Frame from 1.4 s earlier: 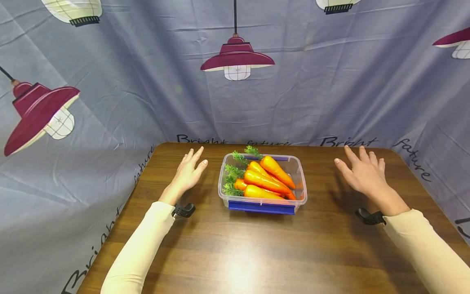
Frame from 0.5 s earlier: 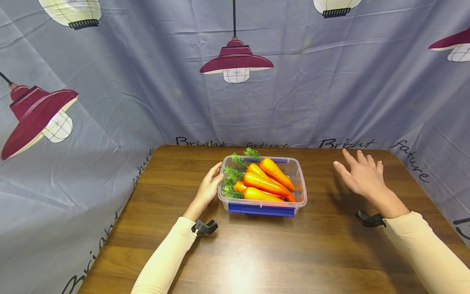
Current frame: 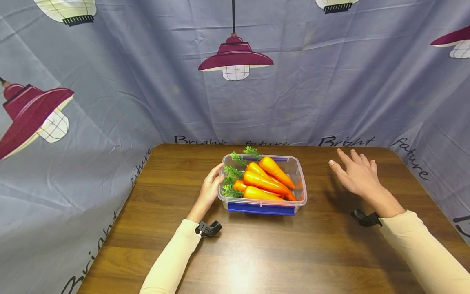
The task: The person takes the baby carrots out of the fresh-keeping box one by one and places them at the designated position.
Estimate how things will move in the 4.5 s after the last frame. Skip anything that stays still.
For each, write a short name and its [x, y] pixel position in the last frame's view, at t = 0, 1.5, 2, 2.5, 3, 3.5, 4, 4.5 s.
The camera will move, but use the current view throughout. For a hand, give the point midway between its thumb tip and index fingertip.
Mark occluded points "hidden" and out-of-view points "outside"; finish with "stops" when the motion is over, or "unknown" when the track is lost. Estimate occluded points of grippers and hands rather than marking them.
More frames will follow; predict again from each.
orange carrot with green top: [275, 171] [274, 171] [275, 171] [276, 171] [287, 164] [307, 165] [316, 177] [308, 189]
right hand: [340, 154] [273, 162] [274, 165] [276, 164] [289, 152] [310, 150] [321, 163] [312, 176]

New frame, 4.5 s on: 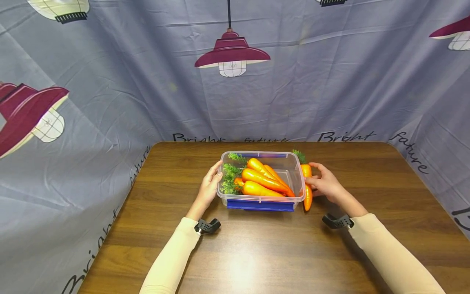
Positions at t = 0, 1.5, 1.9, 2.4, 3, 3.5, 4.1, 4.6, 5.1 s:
orange carrot with green top: [307, 185] [295, 183] stops
orange carrot with green top: [263, 180] [263, 180] [263, 180] [263, 180] [259, 180] [260, 180] [260, 176] [280, 160] [309, 165]
right hand: [311, 172] [306, 152] [281, 156] [262, 166] [254, 173] [255, 174] [257, 168] [282, 149] [314, 152]

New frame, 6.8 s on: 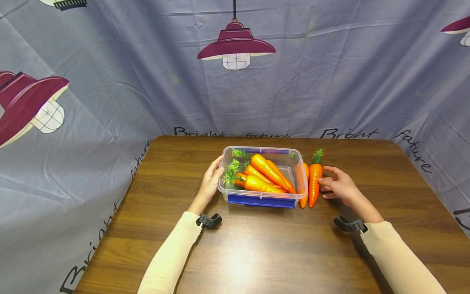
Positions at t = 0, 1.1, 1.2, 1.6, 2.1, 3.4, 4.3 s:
orange carrot with green top: [267, 169] [267, 169] [267, 169] [267, 169] [267, 169] [263, 170] [281, 158]
right hand: [326, 174] [316, 152] [310, 151] [287, 152] [274, 158] [264, 166] [283, 150]

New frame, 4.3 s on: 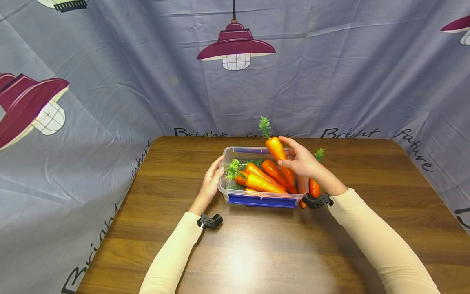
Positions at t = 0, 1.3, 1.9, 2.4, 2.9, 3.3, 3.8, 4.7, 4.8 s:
orange carrot with green top: [281, 158] [332, 170] [333, 185] [330, 184] stops
right hand: [284, 150] [338, 158] [340, 175] [338, 176] [339, 176] [346, 167] [329, 152] [275, 160] [274, 162]

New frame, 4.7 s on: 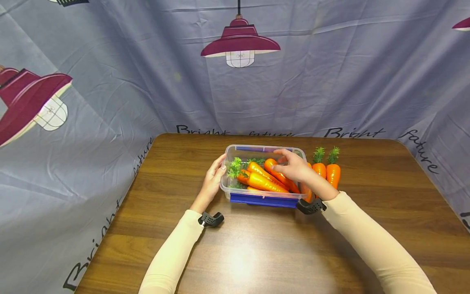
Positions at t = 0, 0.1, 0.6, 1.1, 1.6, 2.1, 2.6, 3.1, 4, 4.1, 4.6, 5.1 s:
orange carrot with green top: [279, 174] [279, 174] [280, 174] [278, 173] [279, 174] [276, 173] [276, 173] [283, 163] [328, 157] [334, 161] [350, 175] [347, 182]
right hand: [278, 159] [277, 161] [278, 164] [280, 166] [280, 168] [276, 167] [275, 168] [284, 151] [334, 145] [340, 149] [357, 163] [355, 171]

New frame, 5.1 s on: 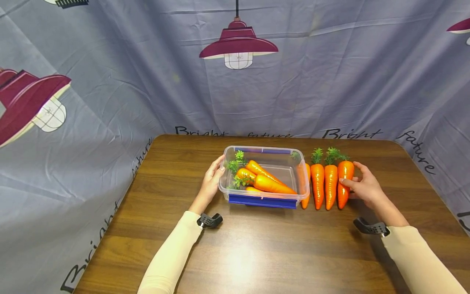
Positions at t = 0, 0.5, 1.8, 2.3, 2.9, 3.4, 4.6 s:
right hand: [353, 171] [353, 174] [362, 168] [340, 154] [291, 156] [270, 176] [269, 180]

